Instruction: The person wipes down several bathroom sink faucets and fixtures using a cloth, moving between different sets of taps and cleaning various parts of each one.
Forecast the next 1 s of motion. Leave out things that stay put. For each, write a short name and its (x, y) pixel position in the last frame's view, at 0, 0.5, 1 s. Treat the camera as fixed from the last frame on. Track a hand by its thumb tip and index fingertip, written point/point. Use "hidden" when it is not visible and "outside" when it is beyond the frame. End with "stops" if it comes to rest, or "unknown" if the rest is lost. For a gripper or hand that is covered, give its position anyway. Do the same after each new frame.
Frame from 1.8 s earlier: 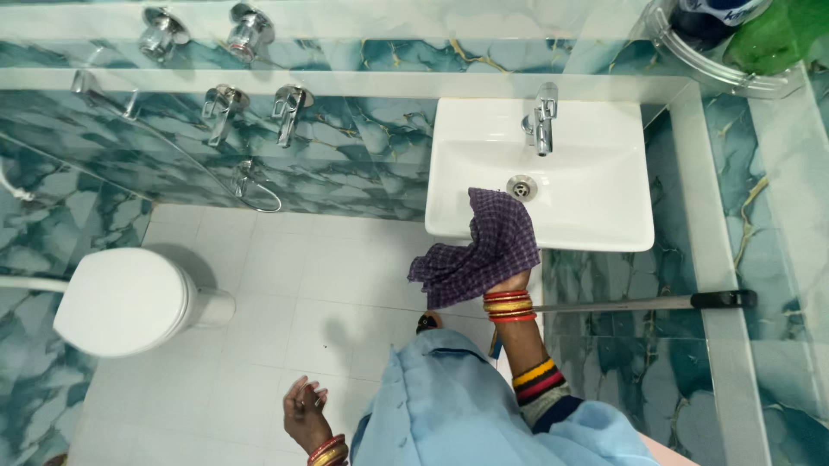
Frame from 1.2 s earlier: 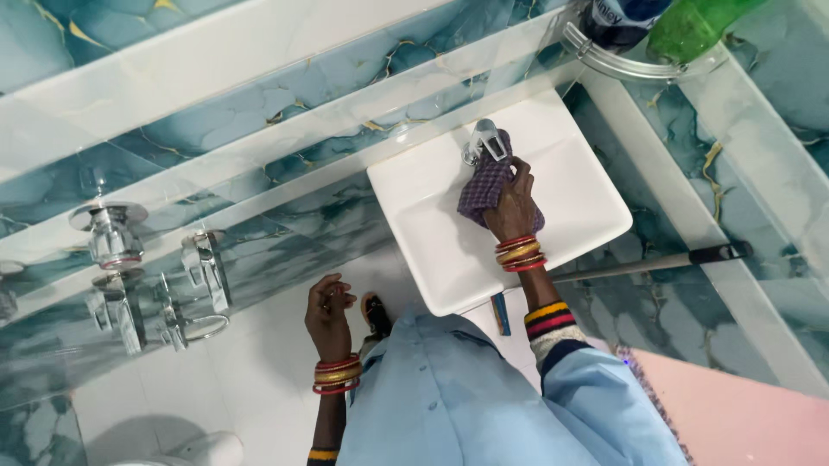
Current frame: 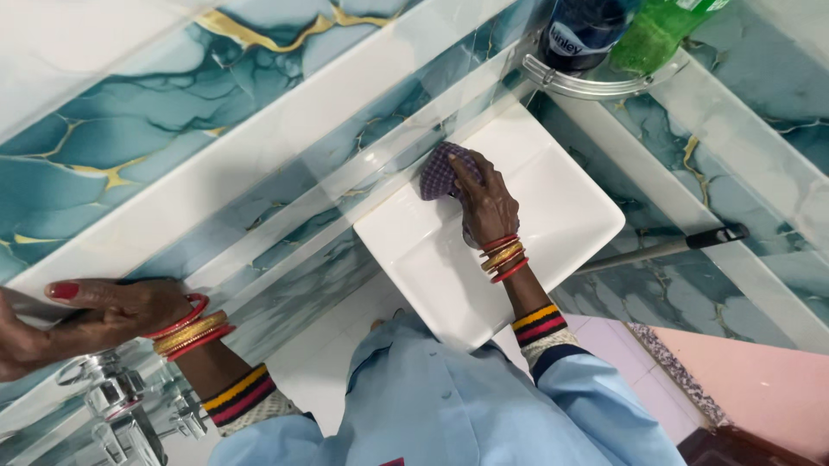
purple checkered cloth: (448, 176) (522, 241) (467, 211)
left hand: (73, 310)/(20, 313) (82, 302)/(29, 303) (82, 291)/(31, 291)
right hand: (460, 188)/(452, 157) (540, 221)/(534, 204) (480, 209)/(489, 214)

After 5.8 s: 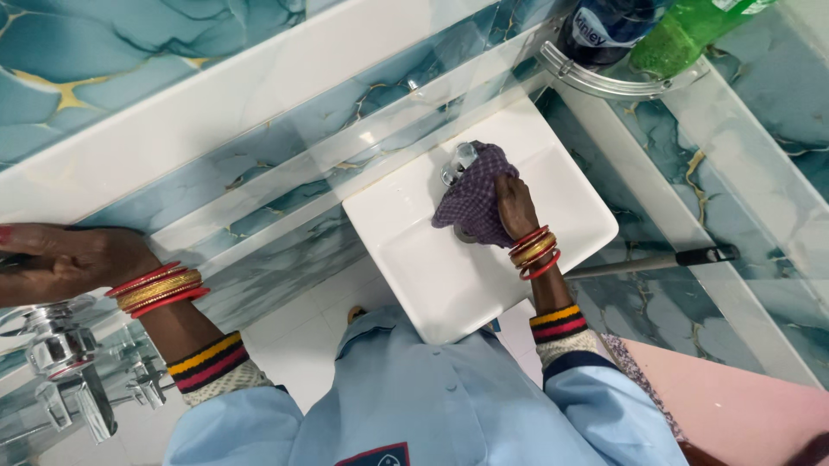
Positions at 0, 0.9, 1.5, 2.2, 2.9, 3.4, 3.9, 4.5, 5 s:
purple checkered cloth: (475, 198) (477, 245) (493, 224) (493, 237) (438, 166) (483, 142) (525, 127) (506, 149) (558, 193)
right hand: (499, 174)/(503, 195) (512, 224)/(488, 214) (493, 255)/(508, 187) (529, 219)/(523, 204) (486, 145)/(481, 131) (505, 124)/(501, 109) (545, 109)/(544, 93) (538, 114)/(533, 103) (603, 147)/(601, 131)

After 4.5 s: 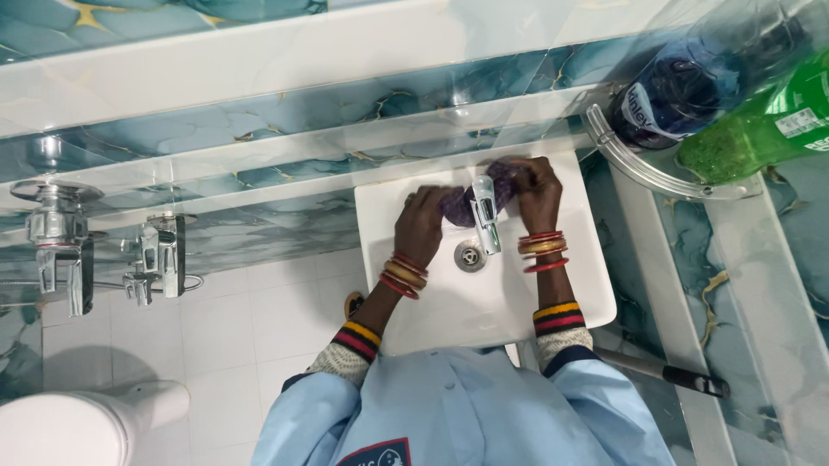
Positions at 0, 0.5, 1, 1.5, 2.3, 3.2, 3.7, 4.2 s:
purple checkered cloth: (469, 203) (505, 266) (442, 225) (423, 197) (466, 196) (446, 192) (457, 208) (464, 175)
left hand: (437, 214)/(448, 187) (434, 297)/(461, 274) (381, 246)/(386, 223) (381, 195)/(377, 174) (435, 195)/(438, 171) (437, 185)/(425, 167) (450, 199)/(435, 175) (455, 158)/(464, 152)
right hand: (517, 180)/(514, 167) (572, 235)/(573, 219) (520, 232)/(511, 219) (502, 210)/(483, 195) (542, 180)/(529, 167) (484, 176)/(466, 168) (502, 185)/(498, 197) (503, 171)/(480, 171)

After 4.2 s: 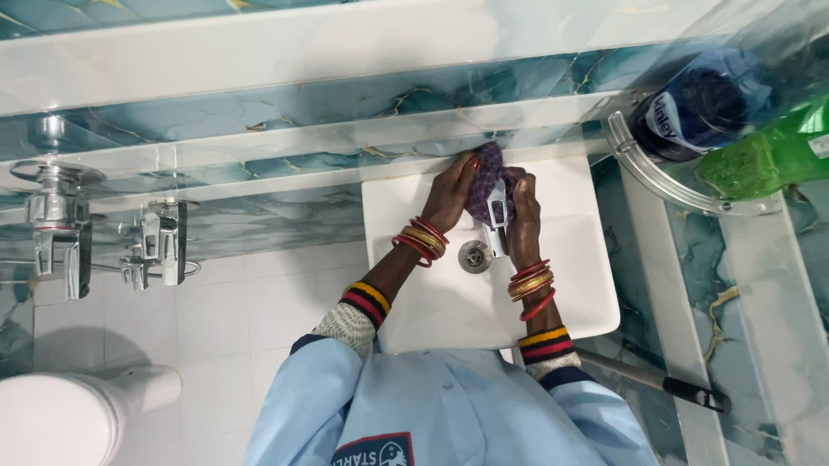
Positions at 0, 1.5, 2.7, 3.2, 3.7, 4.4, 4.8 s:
purple checkered cloth: (486, 183) (473, 216) (308, 303) (219, 293) (241, 264) (266, 260) (265, 271)
left hand: (479, 165)/(487, 160) (466, 207)/(456, 192) (270, 302)/(265, 276) (171, 291)/(163, 273) (222, 246)/(222, 237) (237, 236)/(243, 235) (228, 251)/(231, 247)
right hand: (527, 182)/(502, 180) (518, 188)/(511, 195) (349, 287)/(352, 291) (271, 269)/(272, 255) (271, 265)/(271, 247) (287, 269)/(293, 261) (288, 278)/(290, 264)

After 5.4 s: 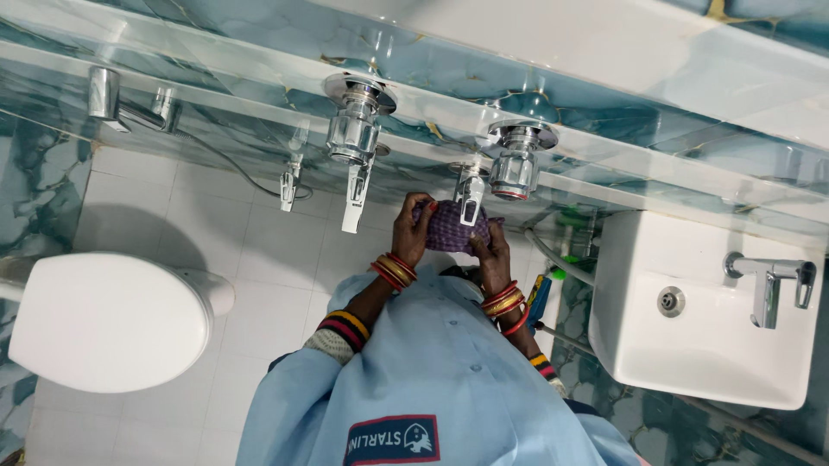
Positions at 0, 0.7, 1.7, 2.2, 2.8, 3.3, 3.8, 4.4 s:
purple checkered cloth: (453, 228) (458, 239) (461, 174) (470, 171) (470, 174) (461, 171) (468, 175) (475, 181)
left hand: (433, 203)/(433, 199) (440, 208)/(438, 205) (442, 180)/(431, 161) (456, 174)/(443, 158) (452, 174)/(446, 179) (444, 177)/(435, 166) (453, 178)/(455, 177) (445, 178)/(439, 166)
right hand: (470, 239)/(471, 226) (469, 260)/(468, 248) (528, 194)/(511, 184) (505, 192)/(505, 210) (503, 185)/(494, 194) (486, 187)/(478, 193) (505, 189)/(496, 195) (526, 189)/(525, 187)

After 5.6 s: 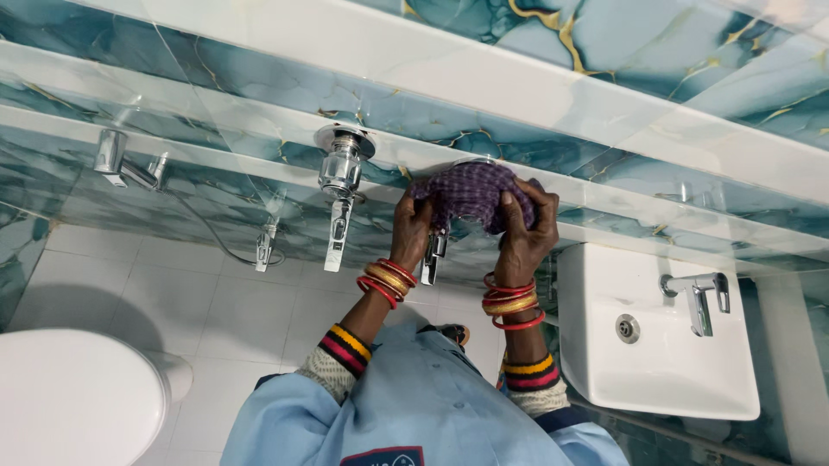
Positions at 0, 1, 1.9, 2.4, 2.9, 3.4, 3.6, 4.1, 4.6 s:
purple checkered cloth: (469, 193) (462, 193) (436, 233) (450, 204) (445, 237) (474, 210) (463, 215) (456, 234) (456, 249)
left hand: (434, 196)/(439, 188) (441, 186)/(437, 171) (437, 251)/(438, 231) (423, 219)/(423, 201) (436, 254)/(436, 234) (457, 223)/(451, 194) (459, 231)/(444, 201) (454, 248)/(432, 226) (448, 246)/(416, 219)
right hand: (504, 197)/(514, 188) (479, 214)/(485, 188) (433, 246)/(422, 219) (474, 230)/(491, 197) (460, 249)/(454, 234) (484, 229)/(496, 196) (470, 232)/(479, 214) (460, 247)/(474, 228) (476, 252)/(482, 229)

